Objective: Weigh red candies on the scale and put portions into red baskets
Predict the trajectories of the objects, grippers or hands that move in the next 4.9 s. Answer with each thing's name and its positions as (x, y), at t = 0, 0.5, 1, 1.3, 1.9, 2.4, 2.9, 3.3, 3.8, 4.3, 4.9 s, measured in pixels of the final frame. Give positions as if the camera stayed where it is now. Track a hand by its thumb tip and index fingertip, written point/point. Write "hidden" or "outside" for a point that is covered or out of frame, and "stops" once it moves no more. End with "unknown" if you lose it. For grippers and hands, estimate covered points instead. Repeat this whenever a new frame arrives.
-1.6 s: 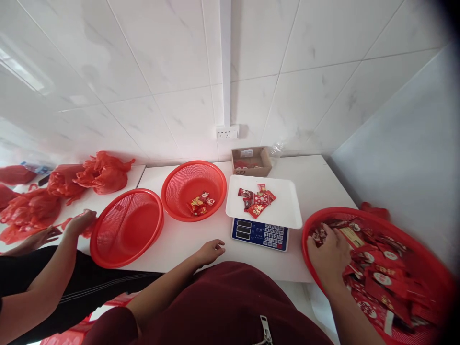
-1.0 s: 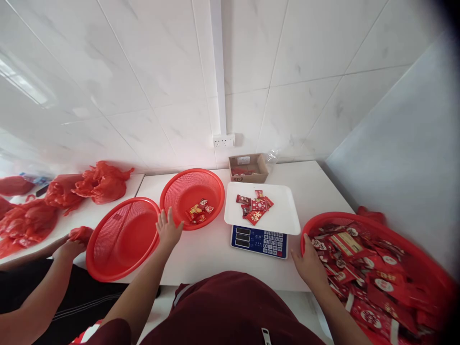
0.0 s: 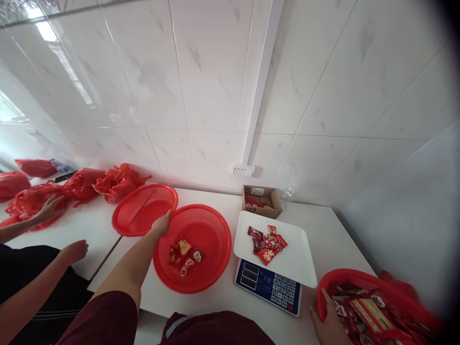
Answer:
red plastic basket: (145, 210) (179, 202) (202, 213) (208, 220) stops
red plastic basket: (193, 247) (123, 269) stops
bunch of red and orange candies: (272, 247) (272, 247) (272, 247) (272, 247) (270, 242) (266, 229) (207, 221) stops
bunch of dark red candies: (257, 237) (257, 237) (257, 237) (257, 237) (257, 237) (257, 237) (257, 237) (273, 233) (276, 241) (237, 224) (209, 235)
left hand: (168, 223)/(170, 211) (169, 230)/(180, 224) (200, 246)/(207, 238) (218, 253)/(220, 232) (276, 259)/(277, 240) (258, 233)/(265, 228) (249, 246)/(252, 229) (281, 252)/(276, 227) (285, 245)/(281, 240) (244, 224)/(240, 222) (224, 252)/(215, 253)

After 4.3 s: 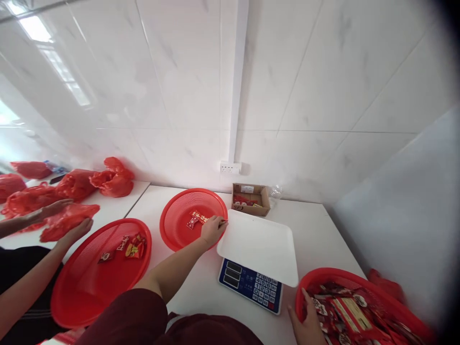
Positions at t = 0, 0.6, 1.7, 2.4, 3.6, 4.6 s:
bunch of dark red candies: (219, 223) (188, 236) stops
left hand: (227, 224)/(224, 222) (205, 252)/(199, 252) (200, 250)/(193, 249) stops
right hand: (292, 301)/(301, 289) (290, 300)/(302, 289) (306, 321)/(306, 301) (314, 321)/(305, 303) (314, 316)/(308, 300) (313, 318)/(305, 303)

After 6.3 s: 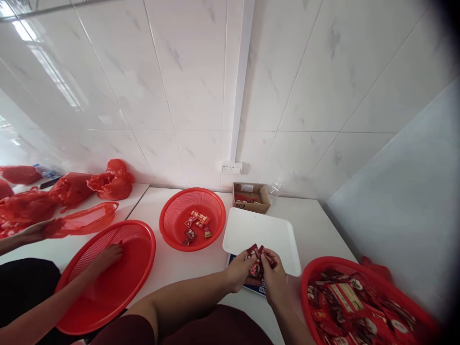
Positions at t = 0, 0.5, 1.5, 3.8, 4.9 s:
handful of red candy packets: (256, 261) (247, 263) (251, 252) (255, 234) (255, 234)
dark red candy packet: (266, 255) (266, 250) (270, 235) stops
left hand: (260, 252)/(261, 254) (248, 252)/(248, 257) (247, 273)/(239, 270) outside/(289, 324) (254, 277)/(256, 279)
right hand: (262, 252)/(263, 250) (263, 248)/(273, 241) (262, 248)/(258, 248) (312, 306)/(305, 288) (310, 291)/(309, 285)

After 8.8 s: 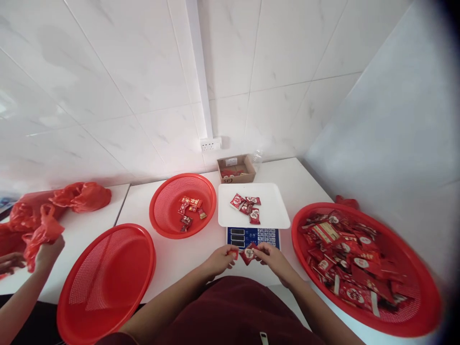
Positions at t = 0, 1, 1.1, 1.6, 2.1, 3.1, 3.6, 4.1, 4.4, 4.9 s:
red plastic basket: (183, 205) (183, 205) (183, 205) (183, 205) (183, 205) (180, 214) (147, 268) (96, 281) stops
red plastic basket: (106, 284) (106, 284) (106, 284) (106, 284) (106, 284) (103, 247) (129, 205) (148, 198) (170, 207) (189, 208)
red candy packet with white logo: (249, 254) (258, 257) (256, 257) (257, 255) hidden hidden hidden hidden hidden hidden
small orange-red candy: (234, 254) (244, 219) stops
left hand: (240, 255)/(240, 253) (233, 256)/(231, 253) (236, 256)/(233, 253) (246, 256)/(241, 262) (195, 228)/(192, 217) (153, 225)/(139, 212) (140, 231)/(148, 219) (171, 215)/(172, 210) (197, 222)/(197, 220) (260, 225)/(254, 199)
right hand: (252, 250)/(256, 254) (262, 252)/(266, 258) (261, 252)/(264, 257) (264, 249)/(266, 254) unknown

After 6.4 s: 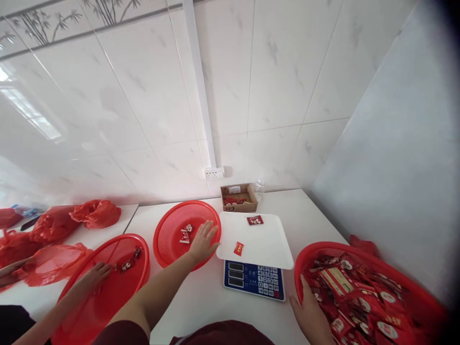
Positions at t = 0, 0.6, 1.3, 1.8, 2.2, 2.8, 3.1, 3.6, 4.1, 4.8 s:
small orange-red candy: (239, 248) (237, 245) (234, 241) (197, 251) (196, 250) stops
dark red candy packet: (255, 220) (259, 218) (235, 229) (198, 233) stops
left hand: (219, 243)/(218, 227) (260, 234)/(257, 218) (239, 233)/(238, 230) (205, 265)/(203, 254) (196, 257)/(196, 247) (217, 262)/(219, 254) (217, 268)/(219, 259) (224, 274)/(228, 265) (220, 276)/(224, 266) (218, 276)/(222, 265)
right hand: (293, 291)/(301, 276) (294, 296)/(298, 275) (294, 292)/(301, 277) (309, 295)/(313, 283) (309, 294)/(306, 282) (330, 285)/(336, 269) (325, 299)/(321, 281) (328, 309)/(325, 288) (335, 301)/(329, 289) (328, 268)/(330, 267)

